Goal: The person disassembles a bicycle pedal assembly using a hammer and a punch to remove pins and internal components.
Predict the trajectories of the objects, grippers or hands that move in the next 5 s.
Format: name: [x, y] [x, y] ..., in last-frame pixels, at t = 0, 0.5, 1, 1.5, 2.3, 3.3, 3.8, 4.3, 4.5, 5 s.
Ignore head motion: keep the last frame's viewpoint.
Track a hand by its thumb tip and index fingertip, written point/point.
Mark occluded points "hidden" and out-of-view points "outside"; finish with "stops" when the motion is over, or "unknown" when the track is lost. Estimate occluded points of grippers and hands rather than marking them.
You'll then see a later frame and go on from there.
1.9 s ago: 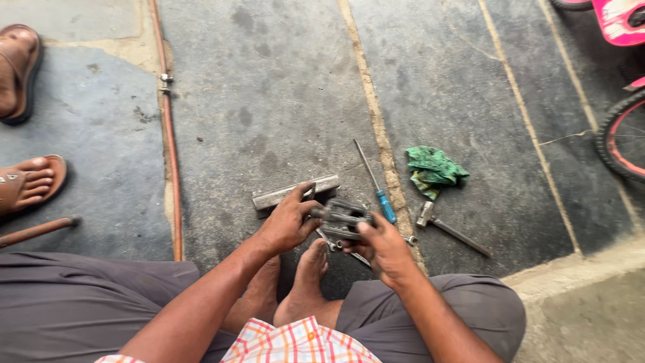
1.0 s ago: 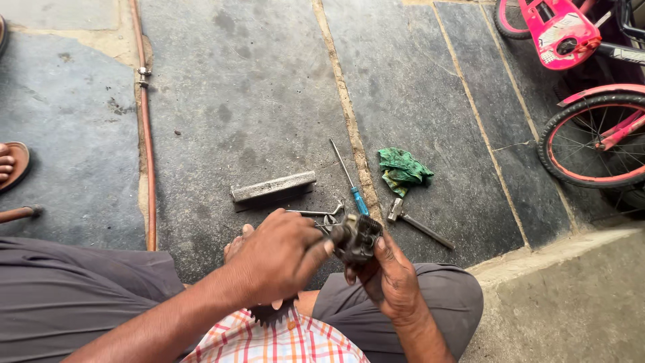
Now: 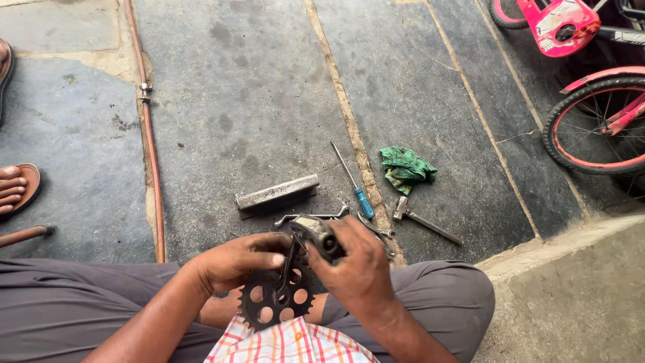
bicycle pedal with crank and chainring: [297, 262] [280, 268] [278, 265] [279, 263] [272, 227] [273, 232] [272, 237] [270, 237] [270, 227] [275, 225]
left hand: [279, 257]/[298, 251] [284, 257]/[276, 256] [279, 272]/[262, 253] [275, 276]/[267, 268] [271, 231]/[265, 232] [269, 245]/[261, 237] [267, 252]/[263, 255] [261, 252]/[240, 247] [270, 237]/[265, 209] [279, 234]/[272, 218]
right hand: [310, 248]/[323, 228] [275, 245]/[280, 225] [271, 244]/[277, 224] [272, 237]/[277, 221] [266, 213]/[274, 200] [271, 232]/[277, 213] [273, 239]/[271, 222] [300, 238]/[301, 211] [335, 231]/[337, 212] [363, 229]/[363, 223]

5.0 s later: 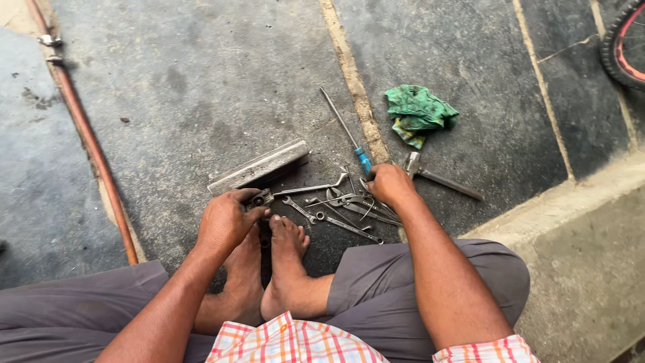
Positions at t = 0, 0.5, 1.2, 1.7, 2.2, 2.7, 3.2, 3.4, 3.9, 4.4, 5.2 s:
bicycle pedal with crank and chainring: [261, 201] [260, 202] [259, 209] [248, 206] [251, 199] [248, 202] [246, 205] [246, 208] [247, 208] [255, 205] [256, 204]
steel hammer: [436, 177] [436, 177] [436, 177] [417, 172] [413, 168] [322, 183] [251, 174] [263, 182] [331, 215] [320, 212] [312, 203]
thin metal punch: hidden hidden [268, 198] [225, 186] [241, 190] [245, 191] [244, 190] [237, 189] [221, 187] [237, 203] [243, 183]
left hand: [266, 212]/[257, 192] [264, 220]/[250, 192] [270, 192]/[275, 181] [228, 190]/[231, 188] [248, 194]/[246, 189] [247, 196]/[244, 189] [246, 200]/[246, 186] [250, 202]/[251, 190] [230, 196]/[228, 188] [243, 206]/[242, 200] [252, 190]/[247, 190]
right hand: [368, 184]/[369, 176] [359, 199]/[355, 194] [279, 211]/[271, 194] [416, 180]/[426, 160] [413, 175]/[418, 161] [305, 189]/[308, 172] [260, 188]/[270, 168] [275, 195]/[285, 179] [318, 218]/[330, 207] [313, 219]/[321, 200] [305, 209]/[314, 195]

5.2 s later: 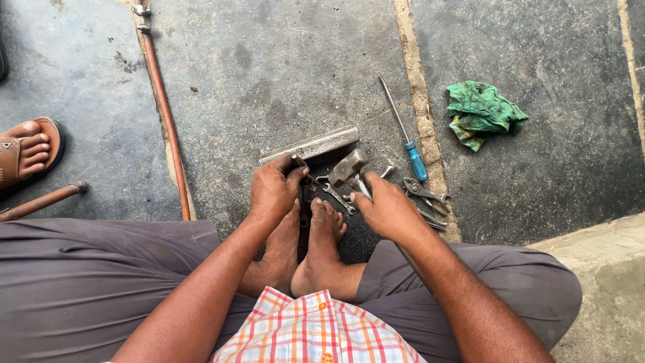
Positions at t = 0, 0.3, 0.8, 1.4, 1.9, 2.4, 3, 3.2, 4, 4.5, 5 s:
steel hammer: [363, 189] [365, 178] [372, 180] [370, 184] [373, 185] [376, 186] [376, 188] [377, 189] [372, 198] [371, 242] [361, 239]
thin metal punch: [297, 161] [306, 158] [300, 155] [266, 158] [293, 193] [292, 190] [288, 183] [287, 181] [301, 198] stops
left hand: [305, 169]/[301, 169] [310, 167]/[303, 164] [305, 165]/[299, 161] [276, 165]/[275, 163] [299, 196]/[300, 184] [299, 196]/[299, 181] [299, 181]/[297, 175] [298, 183]/[296, 177] [305, 199]/[306, 182] [295, 199]/[304, 182] [302, 198]/[307, 179]
right hand: [354, 195]/[364, 182] [358, 187]/[368, 174] [362, 191]/[375, 177] [360, 194]/[374, 175] [363, 193]/[374, 177] [360, 194]/[373, 181] [359, 196]/[372, 186] [359, 197]/[371, 187] [354, 210]/[360, 184] [337, 241]/[325, 211] [329, 238]/[317, 208]

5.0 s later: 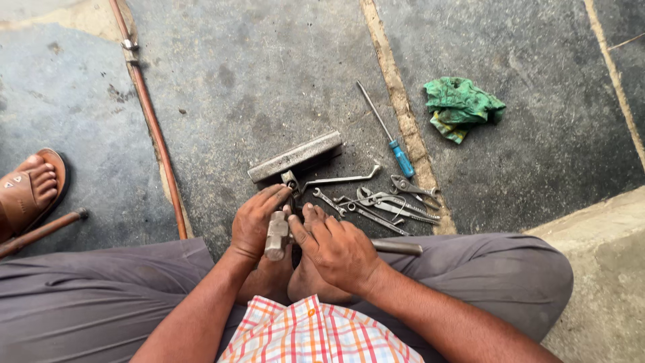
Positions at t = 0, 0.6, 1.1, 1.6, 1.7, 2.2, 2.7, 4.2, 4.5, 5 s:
steel hammer: [307, 239] [328, 216] [338, 189] [327, 159] [331, 150] [340, 172] [381, 193] [372, 195] [371, 191] [363, 183]
thin metal punch: [286, 209] [267, 177] [296, 165] hidden hidden hidden [273, 150] [280, 183] [274, 177] [264, 166]
left hand: [285, 206]/[288, 187] [276, 180]/[275, 171] [297, 174]/[289, 175] [298, 176]/[300, 171] [299, 176]/[298, 171] [302, 181]/[300, 182] [275, 164]/[276, 157] [298, 205]/[288, 172] [295, 205]/[281, 168] [268, 166]/[268, 168]
right hand: [309, 243]/[293, 214] [330, 229]/[330, 202] [335, 201]/[341, 183] [324, 170]/[335, 160] [329, 165]/[340, 157] [337, 182]/[348, 177] [369, 184]/[375, 189] [358, 191]/[370, 185] [358, 190]/[369, 184] [349, 181]/[357, 182]

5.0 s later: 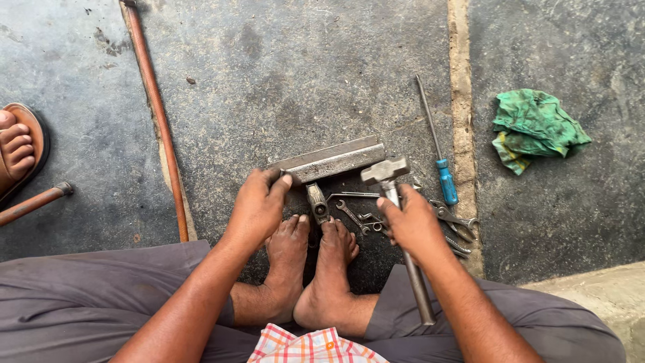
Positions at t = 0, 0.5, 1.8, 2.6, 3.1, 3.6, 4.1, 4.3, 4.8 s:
steel hammer: [396, 207] [402, 198] [333, 177] [385, 237] [356, 284] [357, 290] [354, 304] stops
thin metal punch: [282, 174] [294, 191] hidden [302, 224] [296, 222] [290, 219] [284, 217] [298, 226] [311, 237]
left hand: [288, 177]/[287, 176] [306, 197]/[309, 192] [316, 203]/[316, 193] [309, 228]/[312, 215] [310, 241]/[320, 222] [306, 239]/[319, 221] [299, 218]/[297, 210] [310, 228]/[309, 217] [306, 240]/[316, 218]
right hand: [381, 203]/[389, 203] [386, 195]/[391, 199] [339, 198]/[350, 183] [376, 247]/[392, 234] [352, 283]/[345, 253] [355, 287]/[348, 257] [350, 303]/[345, 272] [347, 302]/[345, 262] [349, 297]/[350, 265]

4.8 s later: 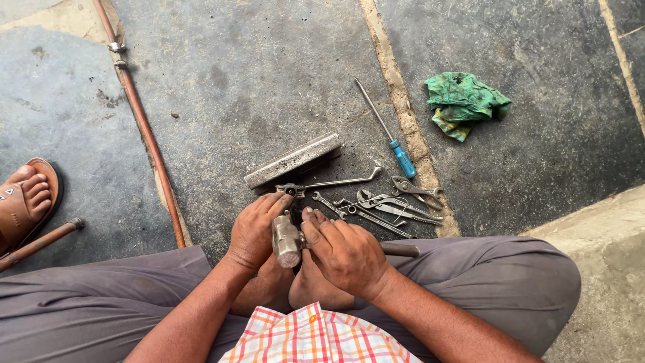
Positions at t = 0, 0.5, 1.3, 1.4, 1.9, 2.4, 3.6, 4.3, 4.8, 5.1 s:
steel hammer: [314, 243] [314, 247] [333, 206] [343, 199] [351, 197] [333, 179] [292, 165] [302, 165] [349, 196] [335, 204]
thin metal punch: [286, 213] [282, 212] [276, 182] [273, 179] [265, 181] [274, 181] [277, 179] [278, 193] [278, 203] [286, 209]
left hand: [282, 216]/[287, 196] [285, 213]/[286, 195] [285, 187]/[287, 183] [285, 188]/[286, 184] [278, 183]/[278, 180] [282, 185]/[283, 182] [284, 186]/[284, 178] [283, 183]/[283, 177] [285, 211]/[284, 197] [289, 214]/[290, 199]
right hand: [313, 245]/[305, 212] [314, 248]/[305, 225] [330, 219]/[337, 203] [336, 210]/[342, 203] [339, 201]/[350, 197] [325, 190]/[337, 186] [297, 178]/[307, 167] [308, 177]/[314, 171] [346, 207]/[356, 201] [336, 217]/[341, 201]

